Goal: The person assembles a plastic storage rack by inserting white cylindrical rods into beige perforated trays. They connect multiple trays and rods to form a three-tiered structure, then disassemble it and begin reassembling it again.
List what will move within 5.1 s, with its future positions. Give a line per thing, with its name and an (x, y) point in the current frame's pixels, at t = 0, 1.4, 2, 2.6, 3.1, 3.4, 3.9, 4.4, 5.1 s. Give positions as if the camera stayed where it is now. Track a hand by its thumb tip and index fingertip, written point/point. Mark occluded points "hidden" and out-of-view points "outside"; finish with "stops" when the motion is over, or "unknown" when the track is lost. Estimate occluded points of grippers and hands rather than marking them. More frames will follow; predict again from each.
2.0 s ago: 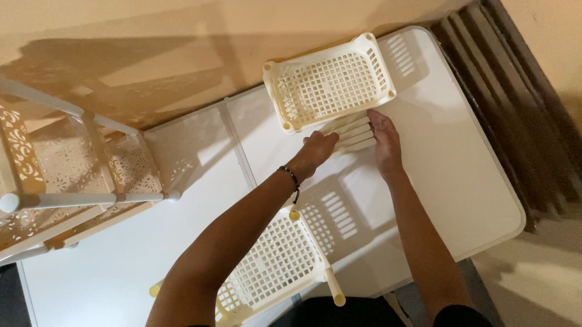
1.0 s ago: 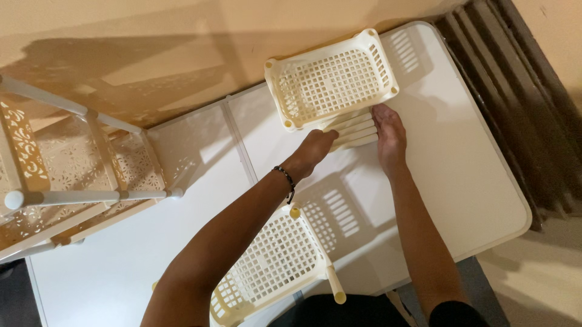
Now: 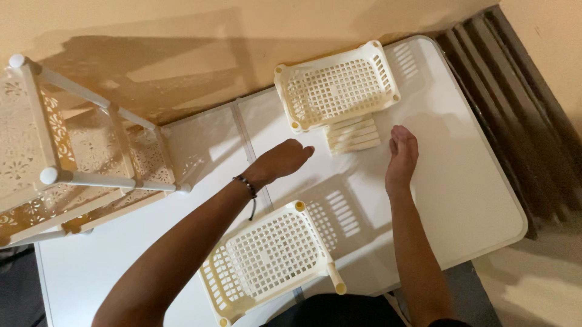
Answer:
cream perforated tray with short legs: (266, 259) (275, 263) (216, 285) (217, 216) (222, 207) (219, 203) (216, 206) (228, 204) outside
white cylindrical rod: hidden (217, 237) (236, 226) (260, 231) (266, 231) (267, 231) (267, 225) (265, 240) (277, 283)
white cylindrical rod: (298, 206) (327, 185) (252, 183) (248, 160) (257, 125) (254, 128) (242, 147) (260, 152) (254, 194)
white cylindrical rod: (336, 277) (371, 254) (305, 240) (292, 204) (283, 179) (275, 183) hidden hidden (297, 317)
left hand: (311, 150)/(292, 167) (217, 269)/(211, 244) (182, 285)/(167, 253) (220, 246)/(207, 241) (223, 239)/(211, 234) (225, 242)/(215, 243) (230, 238)/(216, 239) (244, 243)/(226, 242) (167, 285)/(250, 269)
right hand: (404, 137)/(399, 129) (377, 206)/(362, 196) (332, 218)/(308, 177) (256, 252)/(289, 225) (258, 253)/(291, 220) (257, 250)/(296, 256) (255, 248)/(276, 217) (258, 261)/(283, 234) (251, 312)/(289, 300)

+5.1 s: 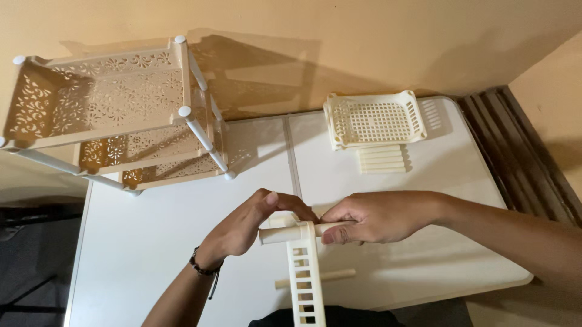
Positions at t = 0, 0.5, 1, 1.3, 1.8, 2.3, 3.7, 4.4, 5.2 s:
cream perforated tray with short legs: (305, 272) (306, 268) (303, 260) (301, 261) (289, 257) (283, 256) stops
white cylindrical rod: (338, 228) (336, 227) (341, 221) (341, 222) (351, 195) (357, 164) (350, 157) (369, 169) (393, 181)
white cylindrical rod: (323, 166) (317, 187) (319, 184) (320, 176) (311, 174) (322, 190) (325, 200) stops
white cylindrical rod: (336, 274) hidden hidden hidden (319, 227) (342, 245) (349, 254) stops
left hand: (281, 196)/(313, 220) (268, 217)/(310, 225) (263, 208)/(307, 221) (251, 214)/(306, 223) (228, 210)/(291, 214) (204, 218)/(267, 215) (219, 216)/(253, 230) (219, 216)/(247, 232) (215, 216)/(244, 235)
right hand: (321, 241)/(339, 250) (331, 240)/(349, 227) (328, 240)/(335, 237) (324, 243)/(348, 235) (344, 197)/(351, 180) (366, 156)/(345, 158) (363, 184)/(350, 166) (375, 192)/(360, 172) (397, 206)/(391, 185)

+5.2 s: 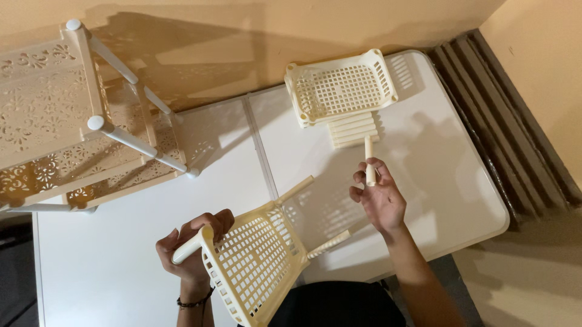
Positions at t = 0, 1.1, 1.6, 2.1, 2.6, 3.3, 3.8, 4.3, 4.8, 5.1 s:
cream perforated tray with short legs: (255, 263) (249, 266) (250, 266) (252, 267) (251, 268) (281, 257) (287, 229) (295, 236) (304, 210) (286, 248)
white cylindrical rod: (370, 161) (383, 166) (362, 158) (359, 152) (360, 153) (363, 161) stops
white cylindrical rod: (296, 189) (298, 193) (301, 195) (302, 198) (301, 198) (284, 165) (294, 160) (285, 140) (268, 114) (311, 167)
white cylindrical rod: (328, 244) (328, 250) (331, 252) (330, 255) (330, 256) (317, 207) (292, 182) (276, 157) (263, 138) (274, 150)
left hand: (174, 230)/(212, 243) (169, 234)/(203, 246) (172, 233)/(203, 249) (173, 232)/(205, 247) (173, 234)/(206, 249) (231, 301)/(277, 269) outside/(348, 291) (188, 198)/(226, 158) (203, 160)/(251, 153) (232, 198)/(271, 178)
right hand: (378, 185)/(370, 163) (379, 184)/(389, 179) (374, 165)/(369, 159) (368, 158)/(364, 153) (368, 159)/(365, 152) (337, 171)/(335, 168) (283, 227)/(276, 213) (287, 224)/(275, 206) (308, 172)/(296, 170) (309, 142)/(309, 128)

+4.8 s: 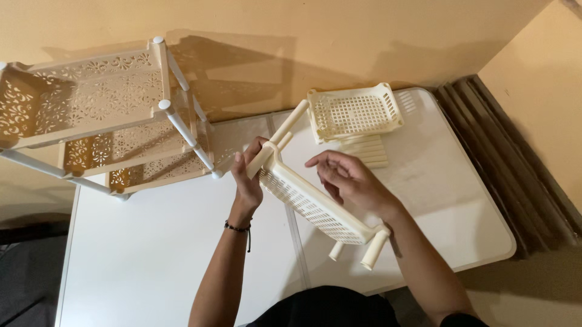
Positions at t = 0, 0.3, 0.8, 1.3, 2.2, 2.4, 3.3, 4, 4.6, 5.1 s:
cream perforated tray with short legs: (314, 204) (298, 231) (285, 255) (286, 259) (295, 262) (292, 259) (290, 257) (283, 257) (276, 255) (275, 263)
white cylindrical rod: (289, 123) (323, 162) (312, 190) (320, 203) (319, 203) (319, 195) (311, 190) (327, 172) (357, 173) (361, 174)
white cylindrical rod: (284, 142) (293, 148) (306, 167) (315, 176) (316, 171) (314, 171) (310, 171) (293, 166) (261, 177) (257, 184)
left hand: (237, 153)/(272, 156) (260, 179)/(288, 176) (234, 201)/(295, 192) (246, 202)/(306, 191) (247, 209)/(302, 205) (241, 204)/(300, 200) (228, 204)/(296, 193) (205, 204)/(268, 193) (195, 221)/(229, 207) (194, 241)/(229, 230)
right hand: (319, 170)/(309, 170) (322, 138)/(323, 129) (311, 198)/(319, 201) (315, 211)/(354, 208) (323, 208)/(351, 217) (322, 207)/(347, 207) (322, 199)/(327, 197) (337, 182)/(330, 168) (363, 183)/(359, 174) (364, 181)/(362, 176)

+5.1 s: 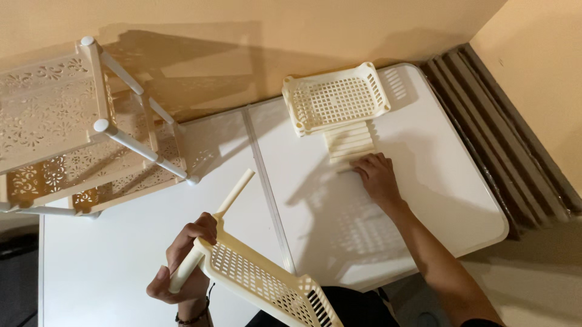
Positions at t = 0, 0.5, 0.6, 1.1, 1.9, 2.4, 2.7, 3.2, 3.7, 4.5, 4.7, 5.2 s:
cream perforated tray with short legs: (262, 280) (262, 282) (261, 282) (277, 268) (276, 231) (268, 276) (285, 288) (277, 290) (280, 292) (282, 286) (277, 283) (281, 279)
white cylindrical rod: (236, 193) (235, 194) (234, 194) (231, 184) (276, 156) (299, 207) (328, 225) (314, 237) (320, 236) (319, 233) (321, 228) (317, 218)
left hand: (166, 268)/(209, 247) (166, 273)/(209, 249) (166, 273)/(210, 249) (204, 275)/(240, 245) (149, 233)/(187, 180) (203, 239)/(263, 225) (216, 257)/(288, 237) (229, 251)/(282, 238) (226, 253)/(284, 243) (214, 249)/(288, 233) (223, 238)/(284, 234) (213, 239)/(287, 226)
right hand: (355, 170)/(353, 165) (352, 169)/(351, 163) (352, 170)/(351, 161) (332, 210)/(329, 203) (305, 278)/(302, 270) (364, 227)/(355, 208) (323, 196)/(315, 222) (306, 254)/(327, 227) (312, 249)/(339, 227) (314, 232)/(336, 237) (316, 239)/(336, 233) (316, 233)/(339, 210)

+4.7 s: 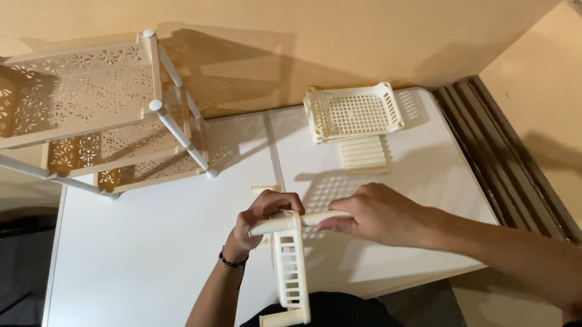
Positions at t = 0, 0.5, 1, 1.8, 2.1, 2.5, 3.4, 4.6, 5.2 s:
cream perforated tray with short legs: (289, 263) (293, 258) (293, 255) (298, 256) (293, 260) (270, 247) (266, 258) (277, 222) (313, 214)
white cylindrical rod: (332, 217) (328, 208) (330, 205) (334, 207) (329, 207) (354, 162) (359, 175) (371, 175) (371, 175)
left hand: (246, 213)/(296, 222) (238, 212)/(299, 214) (236, 214)/(300, 213) (250, 212)/(304, 213) (238, 218)/(297, 219) (213, 207)/(257, 211) (200, 216)/(237, 221) (215, 221)/(241, 197) (241, 208)/(259, 197)
right hand: (326, 228)/(344, 226) (327, 222)/(349, 203) (328, 217)/(348, 208) (332, 215)/(352, 190) (325, 212)/(339, 190) (361, 165)/(353, 156) (360, 182)/(359, 175) (350, 227)/(338, 204) (338, 206)/(340, 185)

